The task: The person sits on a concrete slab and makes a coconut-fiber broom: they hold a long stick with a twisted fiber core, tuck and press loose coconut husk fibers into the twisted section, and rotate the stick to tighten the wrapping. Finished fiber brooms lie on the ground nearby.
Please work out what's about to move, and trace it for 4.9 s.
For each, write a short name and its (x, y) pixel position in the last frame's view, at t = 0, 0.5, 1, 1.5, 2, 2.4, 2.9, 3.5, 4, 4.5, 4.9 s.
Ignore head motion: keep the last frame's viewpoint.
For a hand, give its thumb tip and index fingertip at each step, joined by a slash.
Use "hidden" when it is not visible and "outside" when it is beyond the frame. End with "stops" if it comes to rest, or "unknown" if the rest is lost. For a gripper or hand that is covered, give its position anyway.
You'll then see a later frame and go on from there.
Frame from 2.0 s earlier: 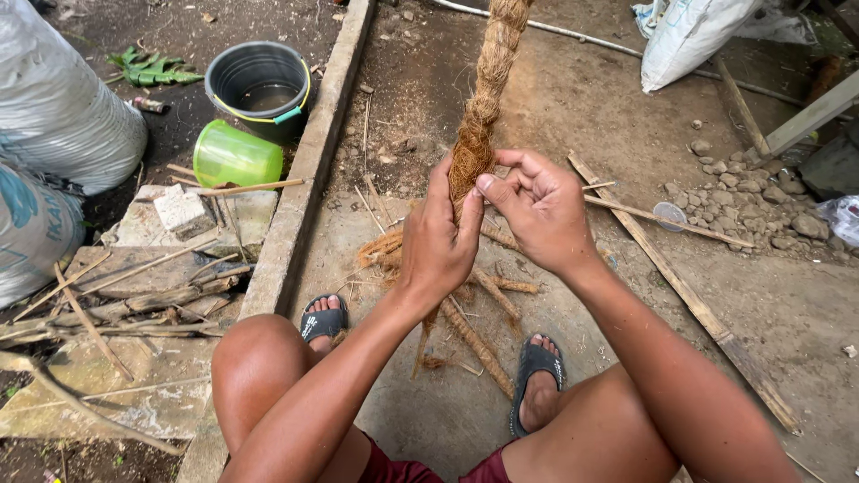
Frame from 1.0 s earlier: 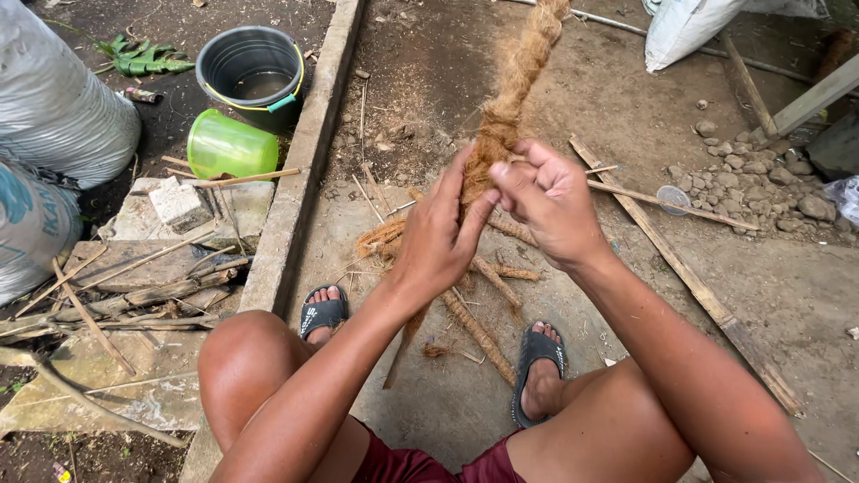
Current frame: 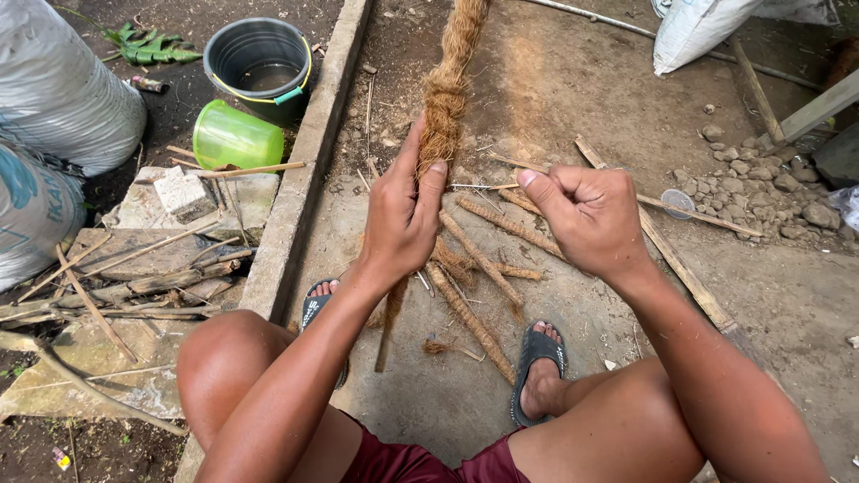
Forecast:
coconut-fiber wrapped stick: (439, 137) (457, 164) (461, 155) (474, 178) (476, 169) (490, 158) (487, 154) (509, 156) (469, 139) (465, 144) (477, 150)
left hand: (441, 161)/(415, 111) (465, 183)/(462, 124) (443, 158)/(468, 162) (457, 165)/(493, 169) (451, 155)/(485, 171) (492, 180)/(488, 153) (483, 173)/(490, 182) (501, 206)/(478, 165) (466, 162)/(458, 130) (460, 163)/(474, 168) (475, 171)/(462, 192)
right hand: (525, 179)/(561, 223) (512, 189)/(521, 222) (518, 190)/(511, 197) (497, 212)/(474, 184) (491, 197)/(477, 175) (515, 167)/(510, 145) (513, 175)/(507, 167) (520, 164)/(511, 172) (515, 171)/(513, 187) (521, 179)/(547, 225) (533, 171)/(555, 214)

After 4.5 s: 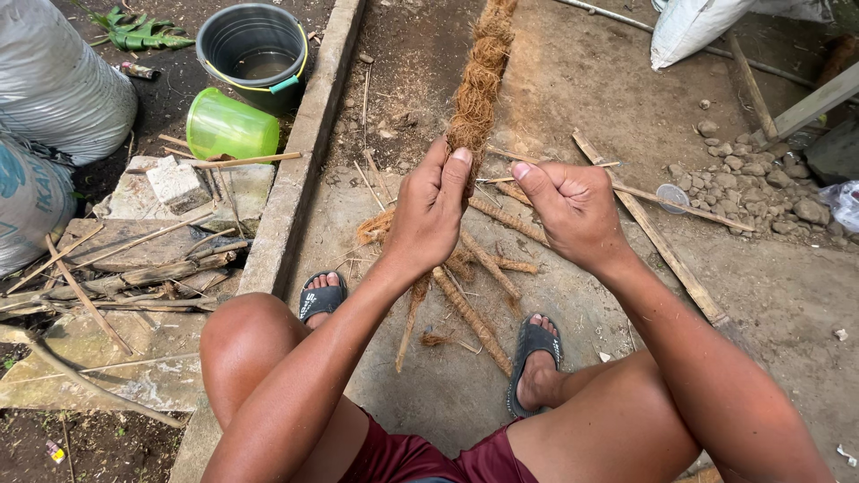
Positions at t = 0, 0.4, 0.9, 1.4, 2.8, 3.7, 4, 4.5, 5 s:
coconut-fiber wrapped stick: (467, 134) (479, 141) (495, 160) (510, 169) (523, 168) (528, 149) (528, 150) (533, 149) (526, 158)
left hand: (462, 153)/(475, 159) (476, 162)/(462, 183) (464, 156)/(500, 206) (471, 160)/(522, 236) (484, 159)/(499, 176) (515, 206)/(497, 141) (519, 204)/(500, 139) (498, 230)/(514, 176) (506, 226)/(496, 210)
right hand: (522, 170)/(548, 216) (535, 162)/(557, 205) (527, 174)/(532, 212) (521, 190)/(513, 190) (526, 171)/(520, 158) (524, 161)/(520, 130) (523, 160)/(520, 129) (546, 137)/(547, 125) (542, 126)/(544, 123)

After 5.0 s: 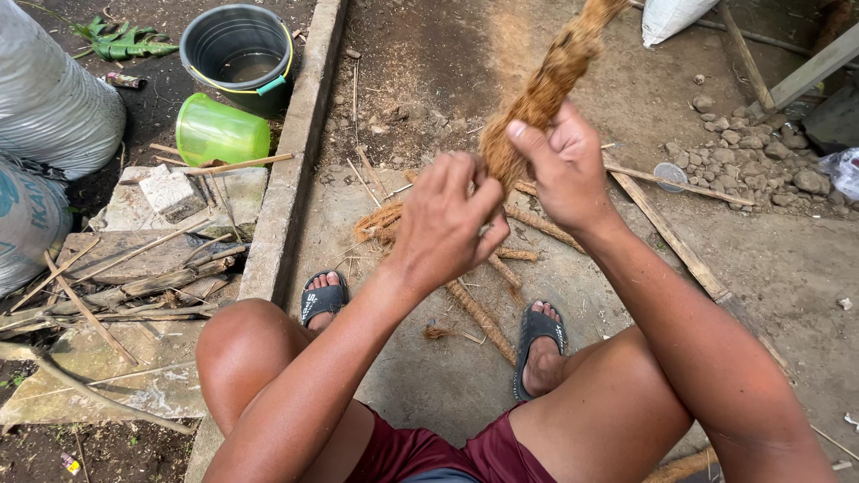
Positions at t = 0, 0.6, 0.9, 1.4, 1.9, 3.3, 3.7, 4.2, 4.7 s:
coconut-fiber wrapped stick: (514, 145) (513, 143) (505, 152) (507, 161) (504, 162) (486, 145) (467, 147) (461, 128) (509, 153)
left hand: (499, 215)/(488, 200) (484, 182)/(477, 170) (483, 205)/(481, 185) (485, 195)/(478, 184) (473, 201)/(488, 154) (487, 174)/(462, 150) (472, 171)/(447, 161) (469, 143)/(461, 141) (479, 145)/(514, 196)
right hand: (528, 112)/(531, 108) (522, 129)/(521, 107) (509, 138)/(509, 126) (505, 154)/(506, 143) (504, 165)/(501, 154) (511, 143)/(529, 138) (520, 133)/(530, 132) (521, 134)/(529, 124) (519, 150)/(510, 134)

